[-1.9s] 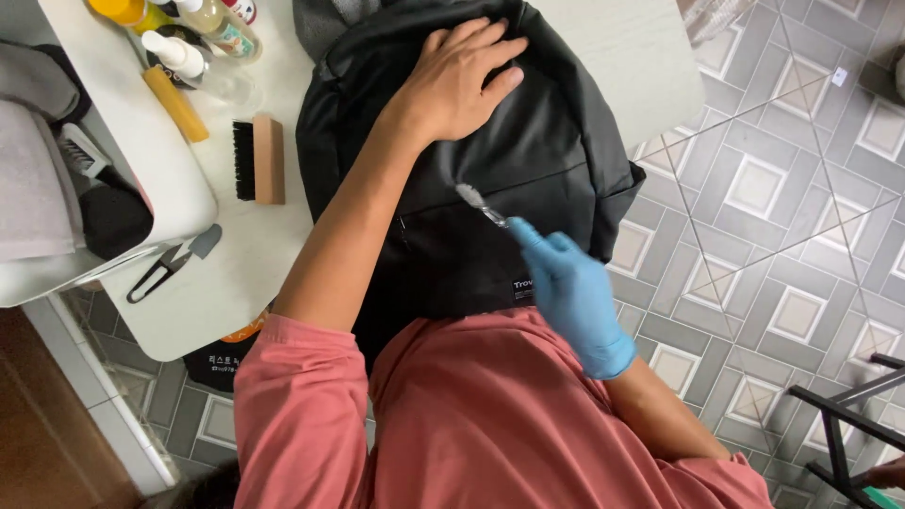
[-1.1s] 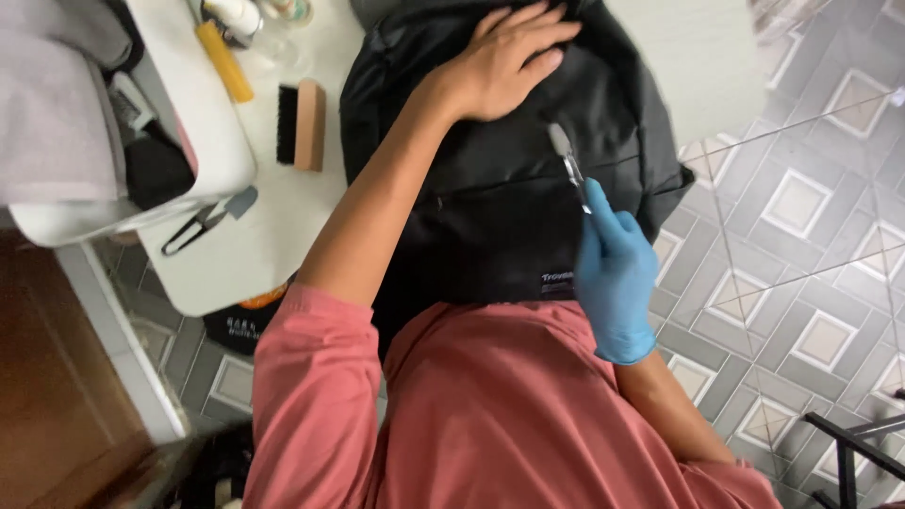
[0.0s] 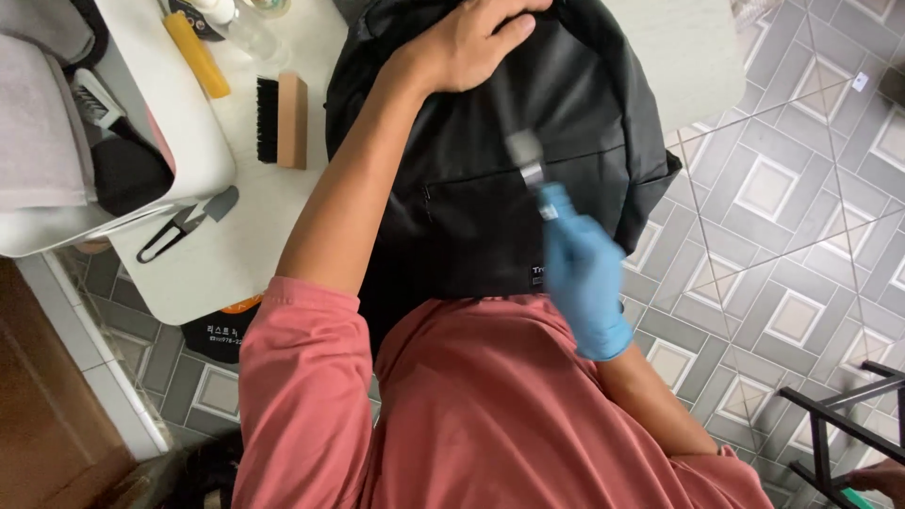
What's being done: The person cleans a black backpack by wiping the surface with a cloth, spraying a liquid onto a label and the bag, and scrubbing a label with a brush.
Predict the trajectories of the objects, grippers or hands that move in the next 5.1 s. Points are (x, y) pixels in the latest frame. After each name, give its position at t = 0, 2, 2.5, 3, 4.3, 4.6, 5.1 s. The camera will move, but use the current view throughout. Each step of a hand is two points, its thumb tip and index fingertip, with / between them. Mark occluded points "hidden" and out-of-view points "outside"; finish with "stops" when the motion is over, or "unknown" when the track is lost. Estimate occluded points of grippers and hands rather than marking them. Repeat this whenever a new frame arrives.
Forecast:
clear-handled toothbrush: (533, 175) hidden hidden hidden (525, 108) (541, 88) (497, 124)
left hand: (528, 21)/(546, 3) (519, 1)/outside (517, 2)/(543, 4) outside outside/(547, 6) outside/(545, 9) outside

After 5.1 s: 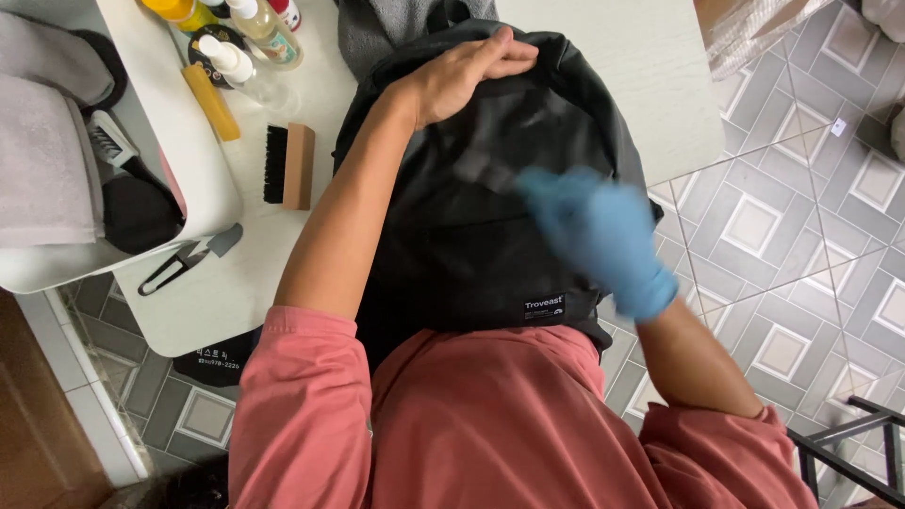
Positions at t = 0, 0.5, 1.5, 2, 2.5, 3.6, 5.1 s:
clear-handled toothbrush: (498, 177) (504, 149) (635, 43) hidden hidden (512, 226) (532, 239)
left hand: (506, 30)/(536, 56) (490, 12)/(533, 47) (495, 13)/(534, 48) (495, 12)/(532, 45) (496, 16)/(532, 47) (518, 43)/(540, 56) (525, 55)/(542, 64)
right hand: (535, 197)/(517, 180) (531, 186)/(515, 167) (661, 88)/(645, 58) outside outside (577, 256)/(550, 213) (562, 276)/(559, 249)

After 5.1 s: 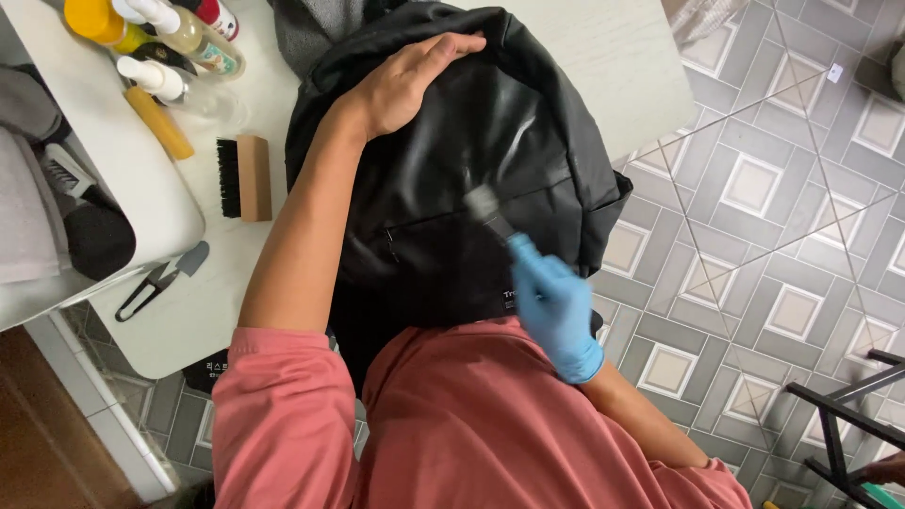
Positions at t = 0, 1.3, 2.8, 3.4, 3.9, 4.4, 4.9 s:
clear-handled toothbrush: (499, 226) (474, 213) (510, 120) (472, 114) (397, 189) (508, 63) outside
left hand: (451, 38)/(482, 43) (436, 26)/(479, 36) (434, 25)/(478, 39) (432, 24)/(477, 38) (418, 14)/(476, 35) (413, 14)/(472, 30) (424, 21)/(463, 15)
right hand: (534, 261)/(527, 234) (523, 231)/(501, 208) (529, 168)/(512, 137) (492, 157)/(473, 133) (441, 192)/(435, 189) (528, 70)/(513, 62) outside

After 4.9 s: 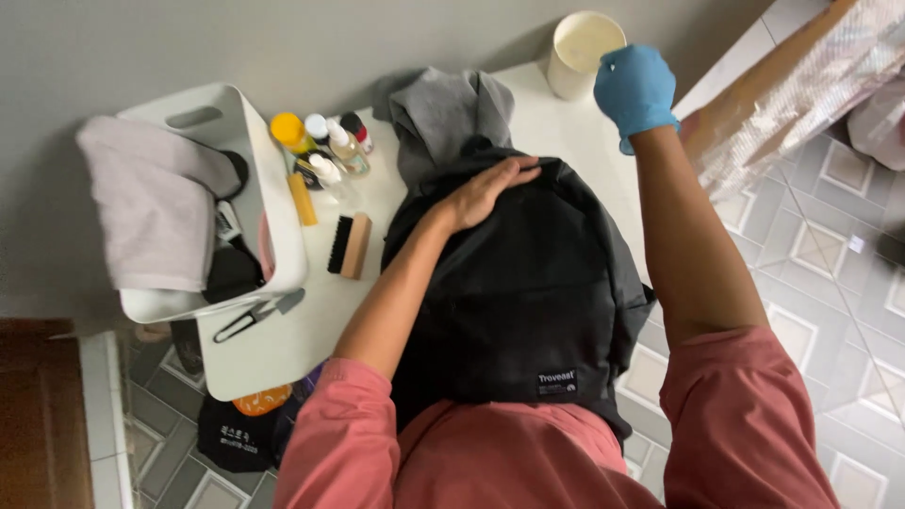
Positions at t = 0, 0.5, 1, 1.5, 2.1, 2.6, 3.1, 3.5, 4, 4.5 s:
clear-handled toothbrush: (589, 114) (607, 43) (632, 70) (478, 271) (504, 217) (426, 303) (462, 268) (445, 284) (448, 271) (443, 231)
left hand: (514, 161)/(537, 161) (516, 157)/(539, 160) (515, 174)/(530, 168) (495, 186)/(504, 171) (498, 177)/(506, 167) (494, 177)/(503, 168) (494, 178)/(503, 168) (492, 176)/(501, 165) (412, 273)/(399, 244) (441, 297)/(374, 249)
right hand: (612, 69)/(604, 82) (623, 61)/(613, 53) (646, 95)/(641, 82) (505, 295)/(499, 281) (518, 243)/(511, 240) (468, 301)/(467, 307) (483, 295)/(477, 274) (486, 287)/(472, 275) (474, 250)/(479, 247) (456, 223)/(469, 213)

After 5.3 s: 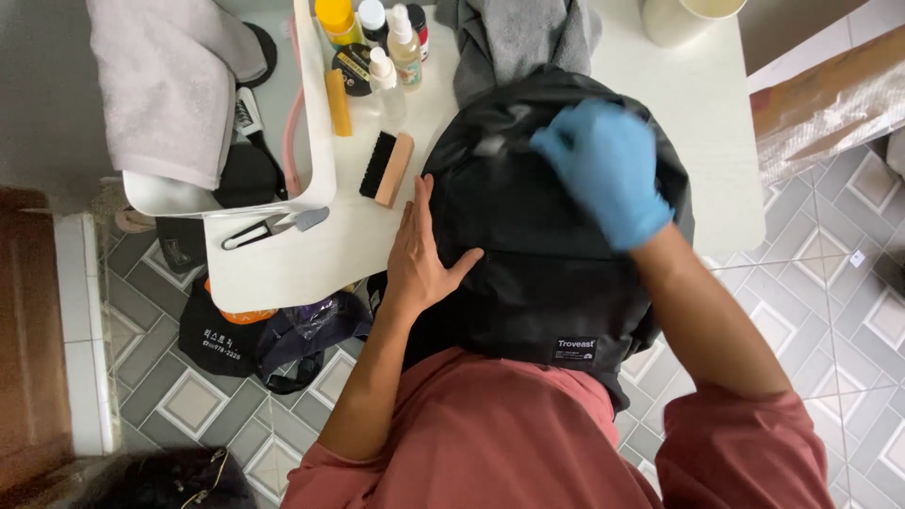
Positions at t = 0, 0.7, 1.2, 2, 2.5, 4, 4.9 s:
clear-handled toothbrush: (513, 144) (521, 183) (566, 179) (534, 247) (676, 233) (589, 189) (701, 225)
left hand: (481, 250)/(420, 179) (480, 251)/(427, 180) (481, 254)/(430, 179) (483, 256)/(434, 179) (483, 255)/(437, 181) stops
right hand: (535, 142)/(549, 141) (559, 189)/(568, 191) (572, 185)/(585, 189) (569, 242)/(575, 240) (677, 266)/(679, 263) (601, 203)/(600, 197) (721, 258)/(711, 245)

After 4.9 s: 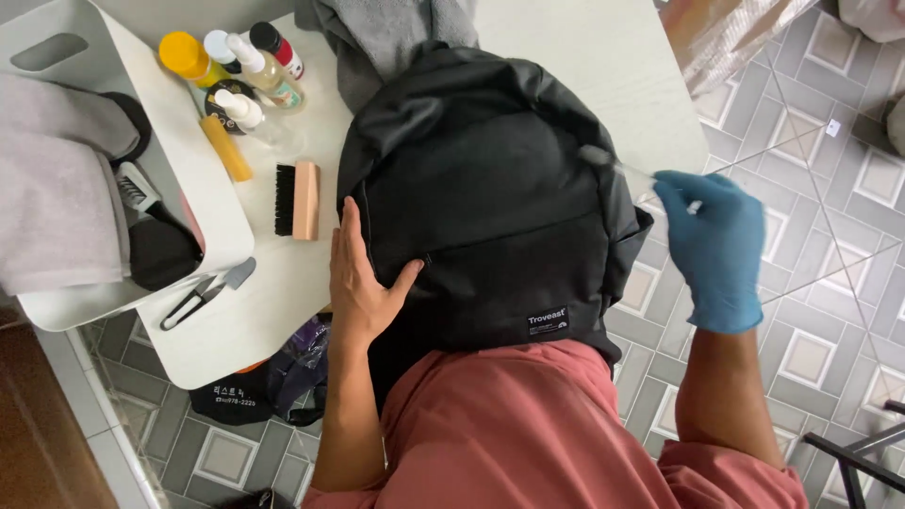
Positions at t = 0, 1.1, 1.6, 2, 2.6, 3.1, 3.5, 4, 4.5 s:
clear-handled toothbrush: (628, 168) (568, 227) (646, 204) (609, 222) (618, 208) (427, 237) (384, 236) (411, 123) (535, 81)
left hand: (418, 261)/(351, 206) (476, 210)/(444, 142) (509, 213)/(484, 148) (509, 213)/(483, 147) (511, 214)/(485, 147) (546, 250)/(520, 210) (543, 246)/(522, 200) (548, 243)/(527, 183) (448, 211)/(448, 190)
right hand: (656, 197)/(643, 186) (627, 233)/(623, 236) (657, 230)/(653, 233) (639, 237)/(638, 237) (657, 224)/(655, 229) (455, 208)/(464, 211) (389, 200)/(400, 199) (432, 112)/(439, 110) (582, 89)/(611, 122)

